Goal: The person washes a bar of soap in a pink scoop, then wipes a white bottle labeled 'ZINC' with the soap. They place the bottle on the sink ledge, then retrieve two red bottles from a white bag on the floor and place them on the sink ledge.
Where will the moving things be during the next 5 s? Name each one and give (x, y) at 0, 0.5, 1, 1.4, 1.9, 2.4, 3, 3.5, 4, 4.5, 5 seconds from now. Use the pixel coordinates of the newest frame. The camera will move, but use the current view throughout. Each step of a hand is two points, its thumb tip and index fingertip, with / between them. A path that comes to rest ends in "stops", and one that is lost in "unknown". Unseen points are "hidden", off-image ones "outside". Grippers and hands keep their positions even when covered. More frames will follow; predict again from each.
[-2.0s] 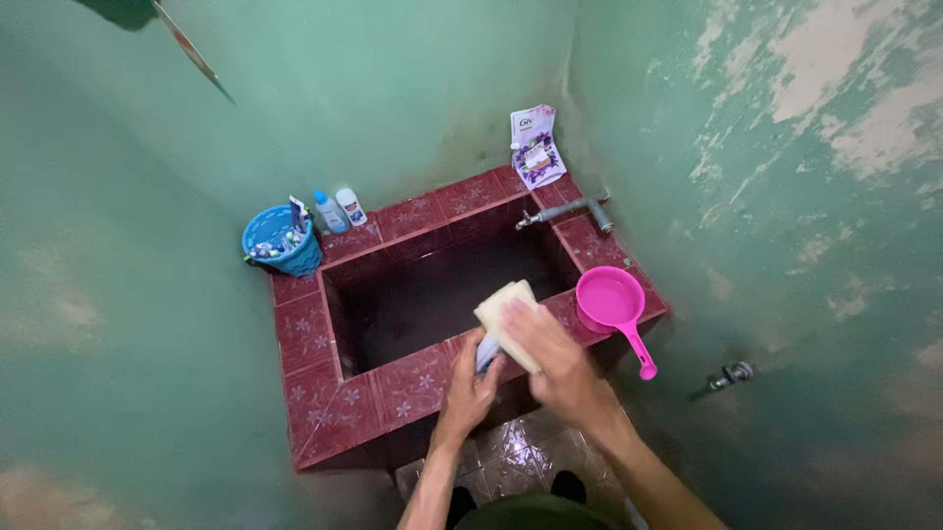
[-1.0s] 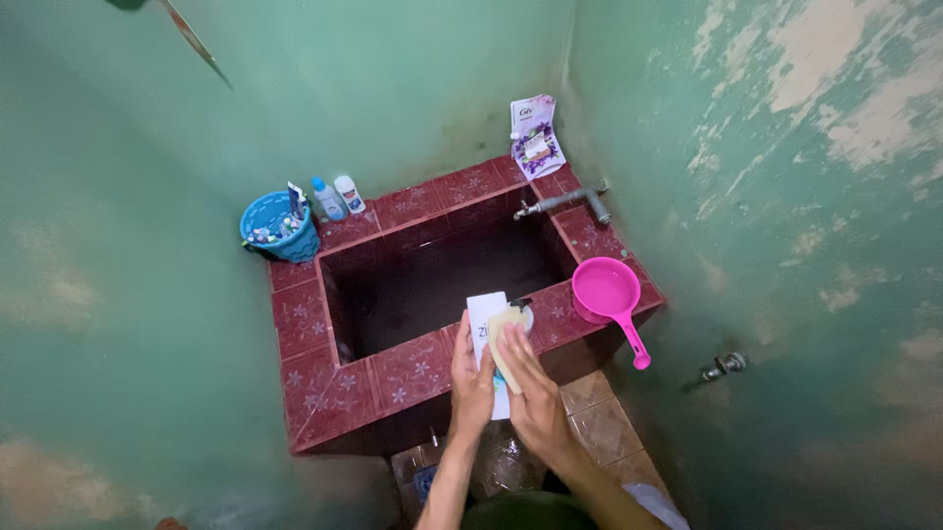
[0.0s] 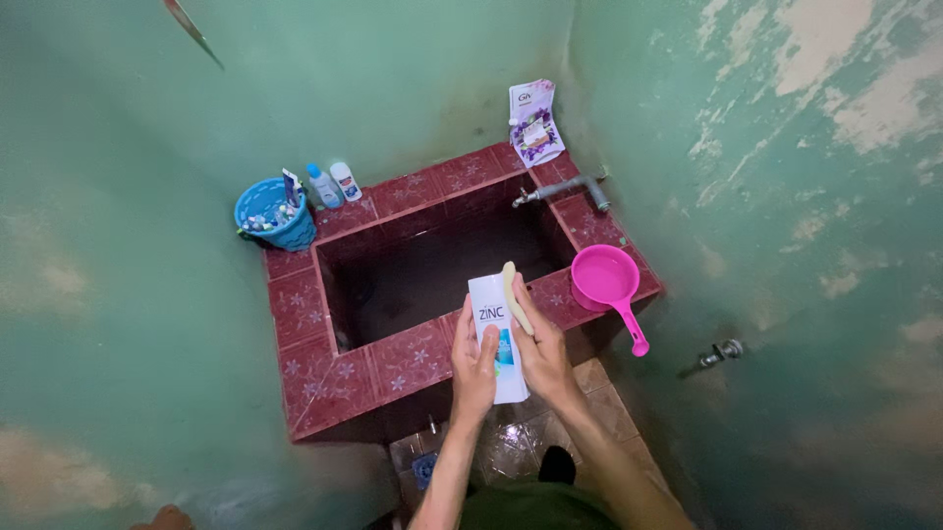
white ZINC shampoo bottle: (498, 339) (483, 329) (485, 332) (485, 323) (489, 330) (503, 340) (515, 347) stops
pale yellow folded cloth: (516, 299) (534, 358) (501, 311) (520, 378) (516, 344) (526, 343) (531, 287) (521, 305) (521, 310) (557, 313) (558, 303)
left hand: (494, 329)/(473, 295) (481, 318)/(456, 287) (483, 325)/(458, 293) (481, 315)/(454, 284) (484, 320)/(460, 288) (502, 331)/(477, 296) (510, 335)/(488, 300) (519, 341)/(487, 298) (524, 349)/(496, 304) (527, 346)/(501, 303) (522, 359)/(502, 318)
right hand: (514, 320)/(519, 277) (545, 362)/(539, 334) (510, 345)/(494, 307) (541, 418)/(514, 372) (525, 377)/(514, 333) (527, 368)/(528, 325) (535, 319)/(543, 278) (533, 336)/(518, 300) (527, 347)/(510, 310) (561, 338)/(565, 295) (570, 329)/(562, 290)

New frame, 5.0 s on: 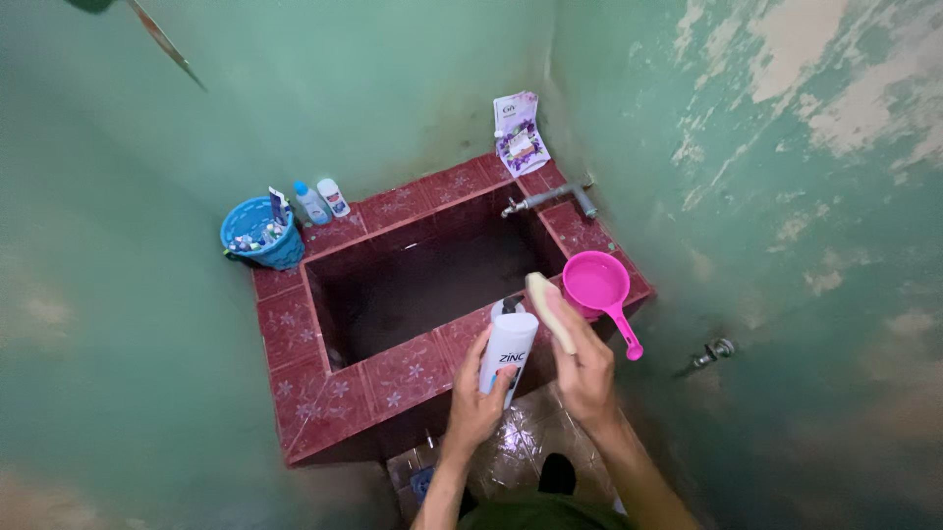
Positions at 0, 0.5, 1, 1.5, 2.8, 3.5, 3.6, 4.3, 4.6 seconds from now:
white ZINC shampoo bottle: (507, 361) (510, 375) (491, 346) (501, 345) (499, 347) (513, 360) (512, 359) (509, 346) (517, 351)
pale yellow folded cloth: (548, 311) (541, 309) (517, 373) (543, 312) (526, 387) (528, 315) (529, 325) (558, 372) (544, 346)
left hand: (514, 368)/(494, 328) (512, 366)/(488, 324) (488, 333)/(462, 300) (495, 329)/(473, 296) (494, 333)/(469, 299) (511, 345)/(485, 310) (509, 343)/(485, 308) (505, 332)/(481, 297) (515, 335)/(490, 300)
right hand: (561, 336)/(552, 298) (550, 328)/(548, 294) (524, 405)/(512, 367) (552, 339)/(552, 300) (536, 429)/(516, 383) (527, 350)/(521, 306) (528, 361)/(520, 316) (569, 392)/(571, 356) (543, 378)/(545, 335)

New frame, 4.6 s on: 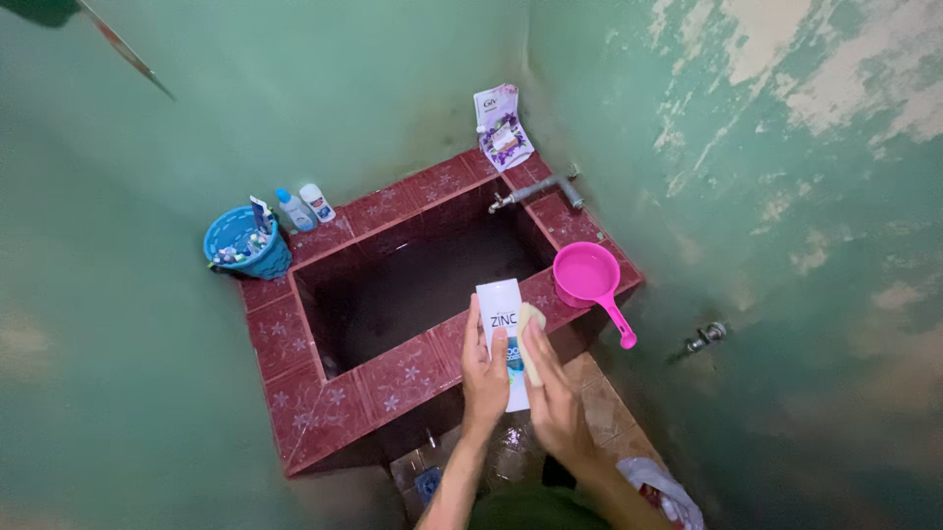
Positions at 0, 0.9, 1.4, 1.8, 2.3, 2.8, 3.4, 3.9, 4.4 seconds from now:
pale yellow folded cloth: (530, 340) (512, 349) (523, 327) (528, 336) (534, 311) (530, 328) (519, 326) (517, 306) (520, 312)
left hand: (501, 331)/(476, 297) (483, 328)/(461, 294) (491, 335)/(467, 299) (502, 343)/(471, 303) (520, 360)/(501, 317) (512, 341)/(490, 302) (502, 330)/(477, 291) (505, 332)/(485, 296) (485, 328)/(488, 308)
right hand: (532, 372)/(531, 329) (526, 373)/(508, 337) (525, 354)/(525, 315) (535, 353)/(530, 316) (556, 325)/(537, 298) (532, 366)/(520, 329) (524, 358)/(510, 323) (514, 353)/(506, 310) (525, 375)/(529, 335)

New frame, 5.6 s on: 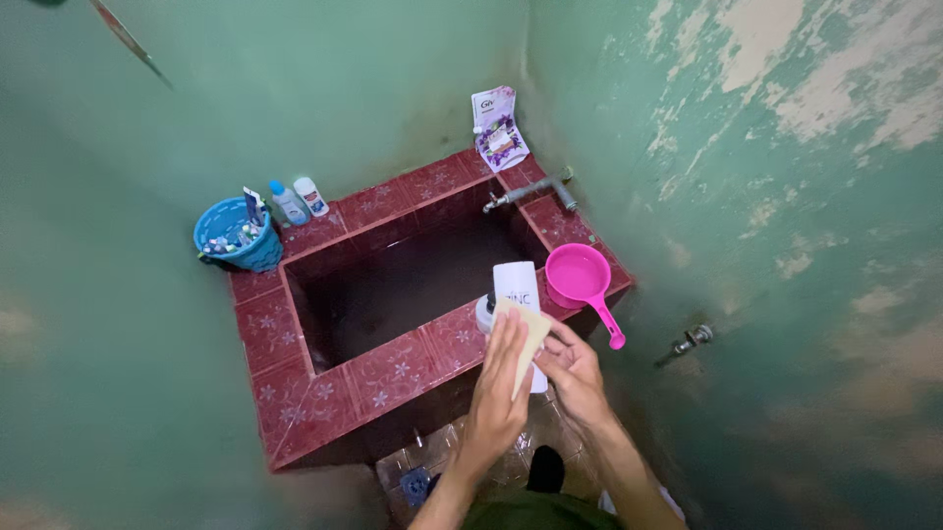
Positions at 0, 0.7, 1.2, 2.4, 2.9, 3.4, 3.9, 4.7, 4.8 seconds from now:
white ZINC shampoo bottle: (520, 327) (520, 321) (531, 307) (535, 308) (518, 322) (503, 335) (522, 321) (543, 310) (537, 314)
pale yellow folded cloth: (522, 342) (500, 329) (525, 352) (492, 359) (505, 329) (482, 320) (513, 353) (525, 388) (491, 350)
left hand: (525, 365)/(523, 318) (523, 347)/(488, 298) (530, 375)/(520, 326) (491, 369)/(481, 330) (517, 345)/(497, 299) (495, 330)/(471, 289) (526, 368)/(504, 321) (527, 398)/(525, 355) (488, 365)/(484, 328)
right hand: (534, 349)/(537, 312) (527, 349)/(534, 312) (539, 335)/(547, 298) (544, 334)/(549, 298) (528, 345)/(532, 308) (514, 361)/(518, 318) (531, 343)/(537, 307) (562, 318)/(557, 301) (556, 321)/(551, 302)

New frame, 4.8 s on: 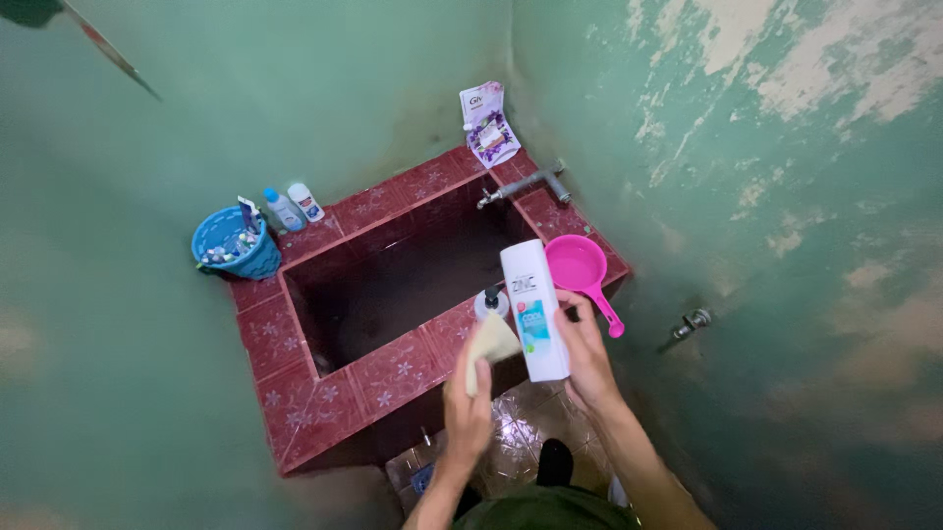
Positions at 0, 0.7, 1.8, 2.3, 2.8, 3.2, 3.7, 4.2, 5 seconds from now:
white ZINC shampoo bottle: (536, 311) (526, 322) (538, 323) (537, 335) (535, 356) (535, 328) (537, 307) (523, 329) (514, 339)
pale yellow folded cloth: (491, 347) (492, 346) (517, 384) (515, 325) (511, 334) (521, 375) (488, 356) (472, 319) (503, 326)
left hand: (489, 363)/(483, 326) (495, 359)/(489, 325) (523, 393)/(509, 349) (522, 350)/(528, 303) (523, 366)/(526, 315) (525, 406)/(527, 356) (514, 364)/(468, 330) (478, 329)/(461, 289) (526, 359)/(503, 302)
right hand: (555, 316)/(550, 298) (548, 320)/(543, 295) (545, 316)/(538, 296) (534, 345)/(538, 316) (535, 357)/(536, 326) (545, 317)/(540, 300) (546, 304)/(551, 295) (528, 319)/(527, 296) (523, 331)/(533, 305)

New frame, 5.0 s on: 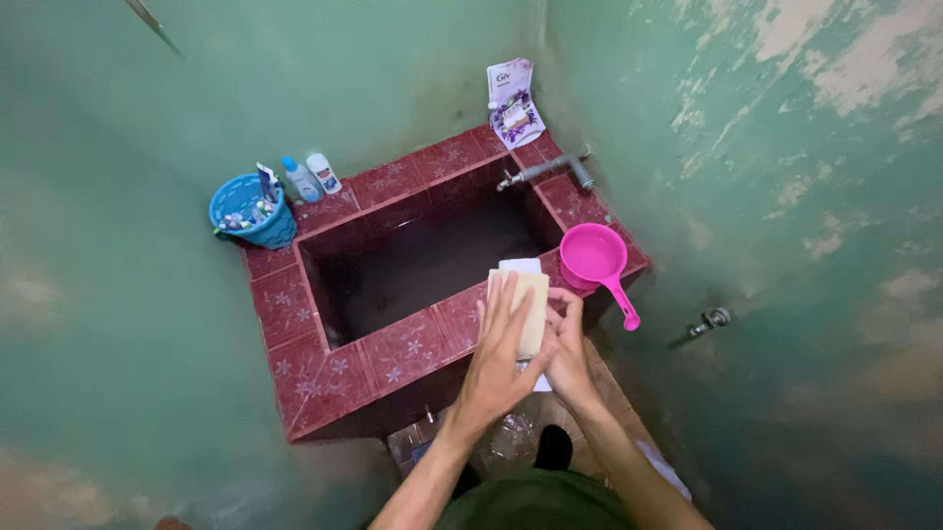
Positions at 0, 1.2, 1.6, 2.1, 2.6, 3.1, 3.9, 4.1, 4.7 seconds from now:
white ZINC shampoo bottle: (528, 324) (513, 337) (513, 339) (482, 316) (492, 317) (496, 314) (493, 320) (479, 308) (505, 303)
pale yellow folded cloth: (520, 311) (583, 284) (527, 300) (529, 367) (509, 305) (521, 345) (512, 300) (517, 347) (526, 320)
left hand: (542, 345)/(522, 286) (514, 338)/(488, 296) (510, 338)/(487, 296) (478, 315)/(456, 281) (487, 318)/(469, 284) (484, 319)/(469, 286) (487, 319)/(468, 288) (473, 308)/(453, 277) (509, 316)/(491, 285)
right hand: (538, 316)/(549, 290) (574, 304)/(590, 271) (536, 331)/(519, 287) (544, 374)/(524, 344) (517, 340)/(496, 293) (532, 379)/(510, 335) (517, 324)/(514, 281) (530, 367)/(515, 329) (525, 350)/(528, 302)

